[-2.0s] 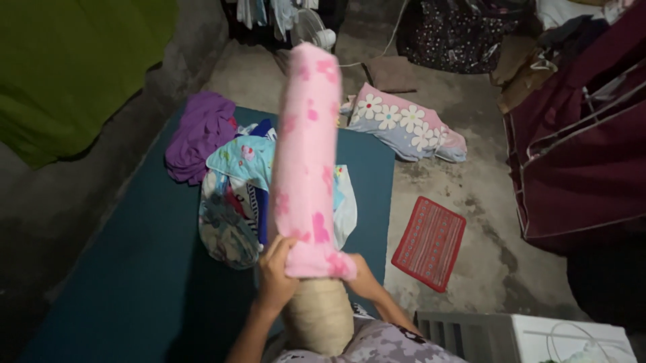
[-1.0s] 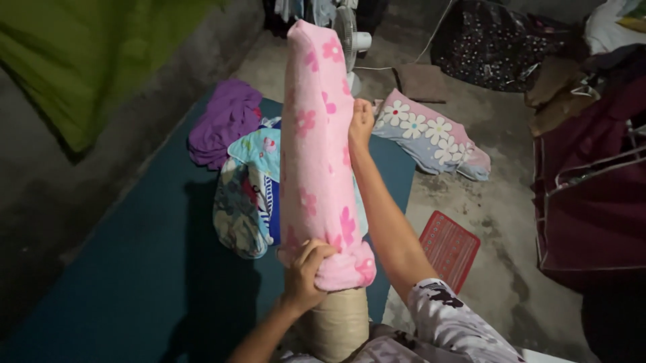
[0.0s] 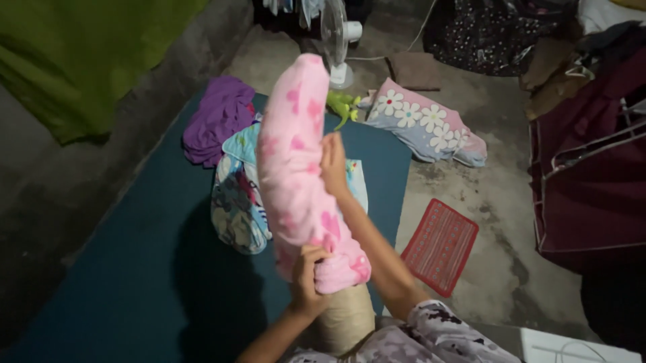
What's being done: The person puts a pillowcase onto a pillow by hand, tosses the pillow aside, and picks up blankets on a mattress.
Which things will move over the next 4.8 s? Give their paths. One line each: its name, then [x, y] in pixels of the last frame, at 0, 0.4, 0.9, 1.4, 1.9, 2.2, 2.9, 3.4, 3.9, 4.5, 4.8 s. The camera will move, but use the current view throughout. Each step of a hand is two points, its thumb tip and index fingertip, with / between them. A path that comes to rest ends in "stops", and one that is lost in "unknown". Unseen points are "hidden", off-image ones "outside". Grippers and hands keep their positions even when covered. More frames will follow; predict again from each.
pink floral pillowcase: [301, 176] [309, 157] [307, 144] [316, 162] [333, 157] [342, 158] [330, 210] [344, 223] [341, 219] [356, 128] [367, 86]
beige pillow: [345, 316] [344, 317] [342, 306] [337, 308] [339, 294] [353, 290] [346, 275] [340, 267] [341, 267] [353, 161] [355, 125]
left hand: [335, 270]/[326, 256] [349, 269]/[353, 248] [302, 245]/[307, 243] [275, 260]/[274, 248] [295, 265]/[304, 228] [307, 240]/[313, 227] [275, 238]/[285, 226] [271, 241]/[277, 219] [259, 285]/[273, 228] [275, 156]/[273, 151] [266, 109]/[269, 94]
right hand: [329, 141]/[327, 141] [333, 102]/[333, 105] [345, 146]/[354, 128] [371, 153]/[365, 156] [413, 146]/[417, 152] [414, 154]/[421, 155] [410, 226]/[418, 215] [422, 232]/[408, 216] [436, 244]/[423, 217] [435, 148]/[441, 149] [462, 107]/[465, 105]

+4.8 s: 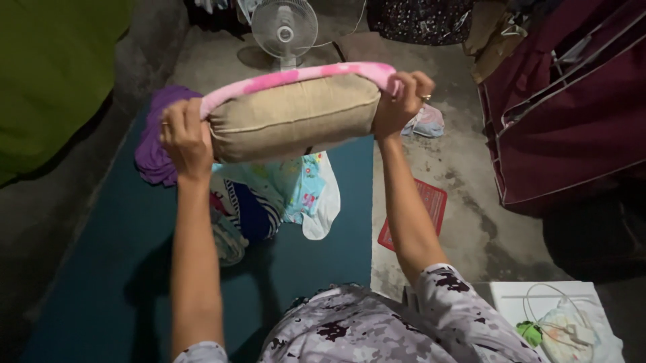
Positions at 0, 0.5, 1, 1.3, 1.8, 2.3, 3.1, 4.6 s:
pink floral pillowcase: [298, 77] [283, 72] [296, 94] [285, 104] [282, 133] [273, 129] [271, 111] [294, 65]
beige pillow: [295, 119] [288, 117] [305, 132] [290, 136] [283, 158] [277, 150] [274, 135] [302, 95]
left hand: [199, 118]/[196, 103] [188, 98]/[167, 70] [208, 103]/[194, 101] [194, 123]/[175, 137] [215, 150]/[209, 151] [212, 150]/[206, 140] [192, 129]/[195, 124] [237, 80]/[221, 83]
right hand: [395, 81]/[397, 79] [387, 86]/[384, 69] [389, 100]/[399, 89] [370, 110]/[379, 107] [342, 130]/[347, 125] [337, 134]/[338, 131] [349, 117]/[347, 112] [363, 90]/[373, 85]

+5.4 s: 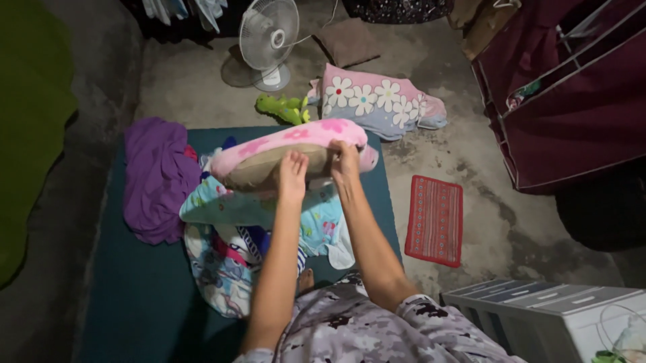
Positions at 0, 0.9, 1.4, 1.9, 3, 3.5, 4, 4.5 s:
pink floral pillowcase: [293, 139] [261, 154] [269, 158] [279, 153] [300, 170] [299, 173] [302, 176] [299, 163]
beige pillow: [275, 167] [250, 180] [253, 178] [269, 175] [304, 192] [303, 194] [304, 199] [301, 183]
left hand: [283, 156]/[290, 154] [263, 168]/[259, 164] [274, 148]/[274, 153] [276, 157]/[282, 153] [259, 168]/[265, 168] [248, 183]/[255, 176] [252, 181]/[249, 187] [245, 172]/[242, 168]
right hand: [337, 142]/[340, 139] [314, 155]/[309, 151] [314, 163]/[313, 163] [331, 162]/[329, 163] [350, 175]/[351, 176] [363, 171]/[354, 169] [367, 176]/[364, 175] [363, 166]/[357, 163]

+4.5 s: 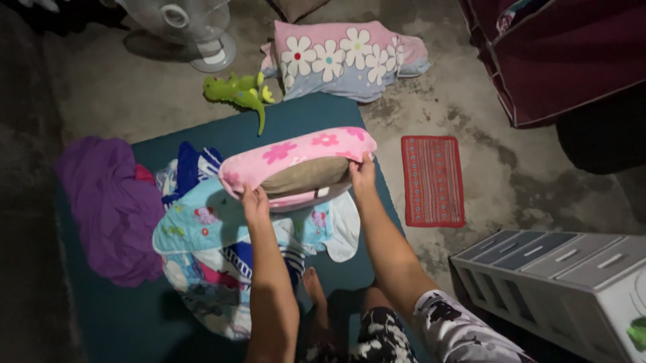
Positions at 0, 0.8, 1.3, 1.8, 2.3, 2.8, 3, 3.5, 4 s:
pink floral pillowcase: [298, 153] [313, 142] [318, 150] [317, 153] [310, 171] [316, 166] [317, 171] [317, 173] outside
beige pillow: [305, 175] [327, 164] [323, 174] [324, 176] [319, 196] [330, 188] [329, 191] [336, 145] outside
left hand: [240, 178]/[235, 172] [261, 172]/[258, 168] [276, 204]/[284, 192] [274, 199]/[272, 197] [290, 201]/[292, 189] [300, 196]/[302, 187] [302, 194]/[306, 173] [310, 131]/[314, 125] outside
right hand: [369, 142]/[361, 139] [339, 193]/[337, 188] [344, 202]/[340, 197] [371, 183]/[370, 177] [358, 193]/[358, 186] [361, 175]/[358, 166] [360, 179]/[357, 162] [370, 125]/[365, 114] outside

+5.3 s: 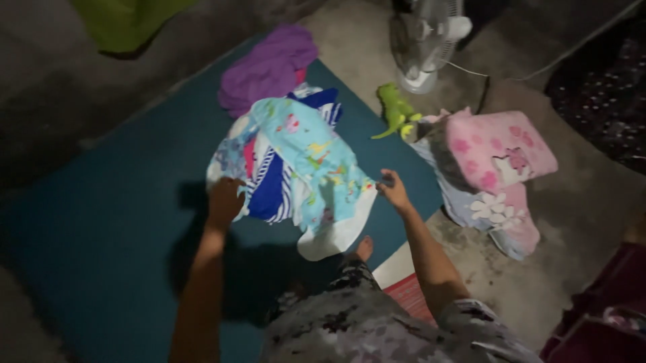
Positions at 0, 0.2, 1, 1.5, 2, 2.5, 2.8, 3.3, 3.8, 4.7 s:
light blue cartoon-print blanket: [318, 166] [318, 166] [318, 166] [318, 166] [303, 120] [298, 104] [320, 155] [450, 126] [423, 152] [524, 69]
bundle of blue striped and patterned blankets: [264, 182] [264, 182] [264, 182] [264, 182] [260, 174] [265, 151] [291, 129] [345, 125] [366, 127] [376, 111]
left hand: [244, 192]/[244, 184] [227, 206]/[227, 198] [233, 154]/[230, 144] [238, 151]/[224, 135] [260, 149]/[254, 144] [280, 118]/[282, 114] [311, 95]/[320, 85] [378, 71]/[385, 64] [400, 85]/[403, 80] [400, 63]/[407, 58]
right hand: [376, 181]/[379, 168] [355, 182]/[356, 174] [313, 156]/[334, 140] [304, 151]/[330, 131] [304, 149]/[312, 141] [288, 142]/[310, 120] [344, 158]/[348, 148] [559, 128]/[566, 119] [429, 169]/[432, 162] outside

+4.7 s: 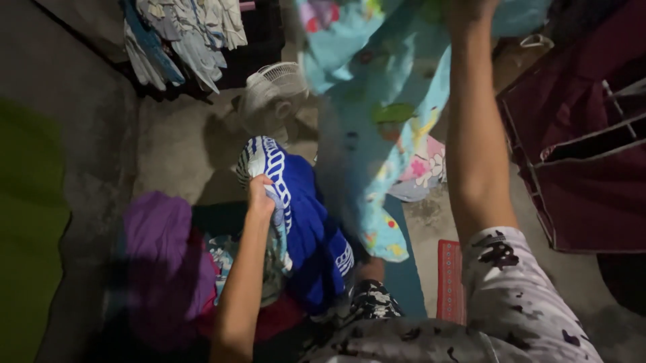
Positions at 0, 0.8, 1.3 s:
light blue cartoon-print blanket: [378, 106] [424, 34] hidden
bundle of blue striped and patterned blankets: [293, 232] [308, 164] [320, 111]
left hand: [269, 180]/[269, 168] [306, 107]/[304, 102] [315, 38]/[311, 33]
right hand: [460, 16]/[464, 10] outside unknown

